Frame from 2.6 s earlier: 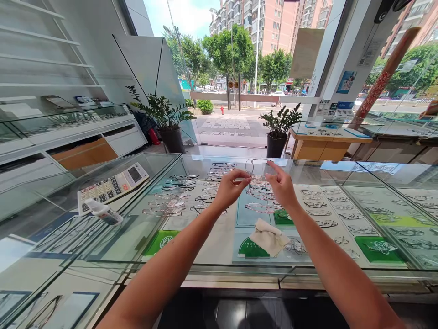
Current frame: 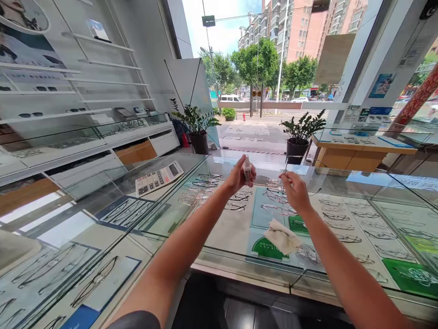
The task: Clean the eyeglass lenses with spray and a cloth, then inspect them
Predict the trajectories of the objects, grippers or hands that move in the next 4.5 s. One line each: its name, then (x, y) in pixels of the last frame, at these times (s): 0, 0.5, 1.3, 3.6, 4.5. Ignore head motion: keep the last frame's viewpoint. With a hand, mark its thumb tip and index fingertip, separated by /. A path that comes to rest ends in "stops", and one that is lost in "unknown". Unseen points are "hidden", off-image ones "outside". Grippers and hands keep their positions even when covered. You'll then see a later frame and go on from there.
thin metal-framed eyeglasses: (285, 174) (274, 176) (274, 175) (286, 179) (283, 183)
small white spray bottle: (247, 170) (249, 177) (254, 180) (139, 197) (163, 194)
left hand: (247, 156)/(249, 172) (247, 162)/(253, 184) (259, 171)/(258, 186) (152, 200)/(146, 202) (159, 212)/(153, 200)
right hand: (282, 176)/(279, 180) (275, 181)/(270, 188) (276, 181)/(270, 187) (288, 173)/(281, 177) (289, 173)/(281, 177)

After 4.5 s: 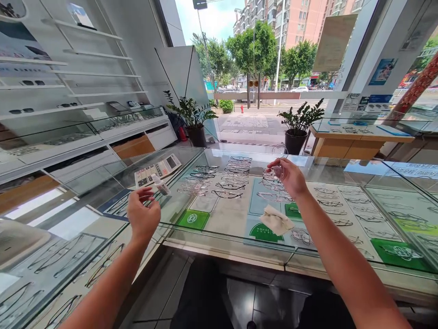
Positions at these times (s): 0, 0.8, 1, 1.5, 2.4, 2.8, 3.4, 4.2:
thin metal-framed eyeglasses: (275, 170) (278, 168) (278, 167) (275, 166) (264, 163) (265, 163) (263, 164) (262, 162)
beige cleaning cloth: (276, 220) (278, 221) (275, 222) (252, 177) (254, 171) (254, 168) (257, 168) (254, 172)
left hand: (158, 200)/(152, 190) (271, 213)/(271, 212) (273, 208)/(273, 210) (260, 161)/(251, 170) (253, 156)/(248, 166) (256, 157)/(250, 167) (259, 162)/(253, 170) (260, 161)/(258, 172)
right hand: (281, 161)/(274, 165) (282, 159)/(275, 163) (282, 159)/(276, 163) (284, 158)/(277, 162) (266, 170)/(261, 178) (267, 168)/(263, 175) (265, 169)/(260, 176) (262, 170)/(258, 179)

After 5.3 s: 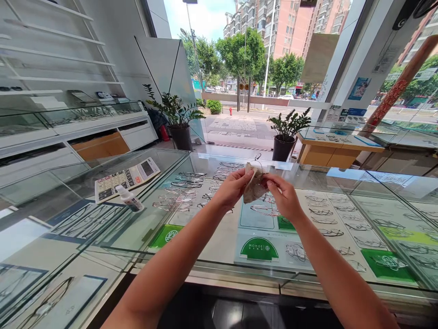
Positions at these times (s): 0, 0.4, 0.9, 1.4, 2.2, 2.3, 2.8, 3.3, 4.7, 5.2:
thin metal-framed eyeglasses: (259, 172) (264, 174) (262, 180) (261, 179) (259, 179) (259, 180) (257, 181) (257, 182) (267, 179) (266, 181)
beige cleaning cloth: (253, 183) (258, 186) (254, 178) (253, 186) (252, 190) (252, 190) (252, 190) (251, 188) (262, 197) (260, 198)
left hand: (256, 171)/(261, 172) (261, 176)/(265, 176) (257, 173)/(256, 172) (261, 177)/(263, 176) (255, 173)/(257, 184) (256, 177)/(258, 181) (256, 172)/(254, 183) (257, 173)/(255, 184) (270, 184)/(268, 195) (269, 185)/(268, 193)
right hand: (268, 182)/(259, 178) (272, 181)/(263, 167) (261, 184)/(260, 186) (262, 185)/(260, 187) (261, 188)/(258, 191) (263, 186)/(262, 190) (260, 189)/(258, 193) (257, 191)/(253, 195) (269, 179)/(265, 181) (268, 182)/(264, 180)

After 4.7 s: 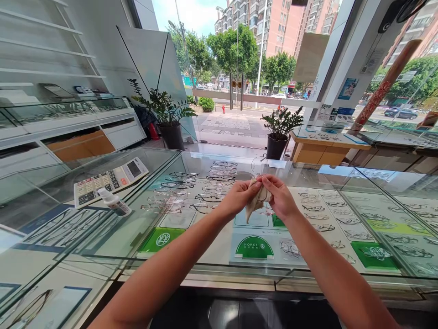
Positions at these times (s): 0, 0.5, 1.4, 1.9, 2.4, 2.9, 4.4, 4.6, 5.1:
left hand: (264, 183)/(262, 194) (263, 184)/(263, 192) (268, 196)/(265, 191) (265, 189)/(266, 192) (267, 186)/(264, 182) (263, 182)/(262, 192) (268, 193)/(263, 187) (269, 189)/(262, 187) (267, 186)/(266, 190)
right hand: (263, 178)/(260, 180) (262, 181)/(258, 179) (263, 180)/(258, 181) (267, 177)/(262, 179) (263, 178)/(258, 176) (267, 176)/(258, 178) (266, 177)/(267, 180) (264, 177)/(265, 182) (268, 174)/(269, 179)

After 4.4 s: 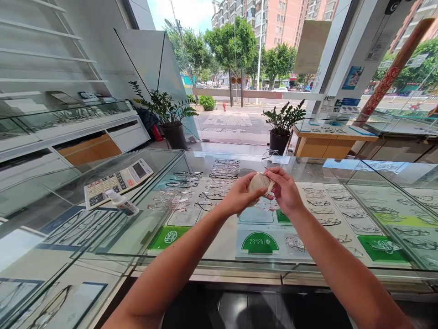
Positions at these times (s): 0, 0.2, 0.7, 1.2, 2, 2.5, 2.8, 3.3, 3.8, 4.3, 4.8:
thin metal-framed eyeglasses: (268, 175) (267, 174) (271, 174) (267, 172) (267, 170) (281, 167) (274, 168) (268, 171) (310, 153) (285, 154) (267, 179)
beige cleaning cloth: (260, 185) (258, 184) (261, 192) (255, 194) (263, 189) (271, 192) (255, 175) (260, 174) (271, 228) (266, 238) (266, 238)
left hand: (271, 189)/(266, 183) (271, 185)/(265, 183) (269, 182)/(269, 186) (259, 170)/(260, 184) (260, 176)/(267, 180) (272, 185)/(277, 198) (248, 165)/(255, 167) (257, 174)/(261, 186) (284, 203)/(277, 217) (275, 196)/(273, 195) (267, 189)/(262, 164)
right hand: (268, 173)/(269, 176) (266, 173)/(268, 178) (270, 170)/(271, 174) (267, 172)/(267, 174) (264, 176)/(264, 182) (282, 166)/(281, 173) (270, 173)/(272, 179) (268, 177)/(268, 183) (303, 159)/(301, 164) (286, 164)/(284, 168) (276, 183)/(277, 188)

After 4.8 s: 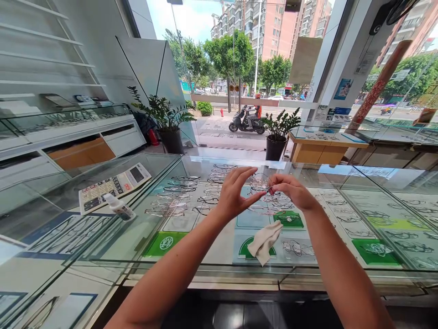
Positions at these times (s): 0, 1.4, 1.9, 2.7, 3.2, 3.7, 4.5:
thin metal-framed eyeglasses: (264, 183) (269, 129) (268, 131) (271, 131) stops
left hand: (265, 193)/(259, 169) (262, 136)/(242, 119) (264, 136)/(248, 117) (268, 138)/(253, 122) (268, 138)/(252, 123) (267, 138)/(251, 123) (261, 138)/(252, 125)
right hand: (273, 187)/(274, 191) (281, 138)/(291, 123) (285, 136)/(294, 124) (285, 140)/(292, 129) (287, 140)/(295, 129) (288, 137)/(297, 125) (289, 135)/(301, 121)

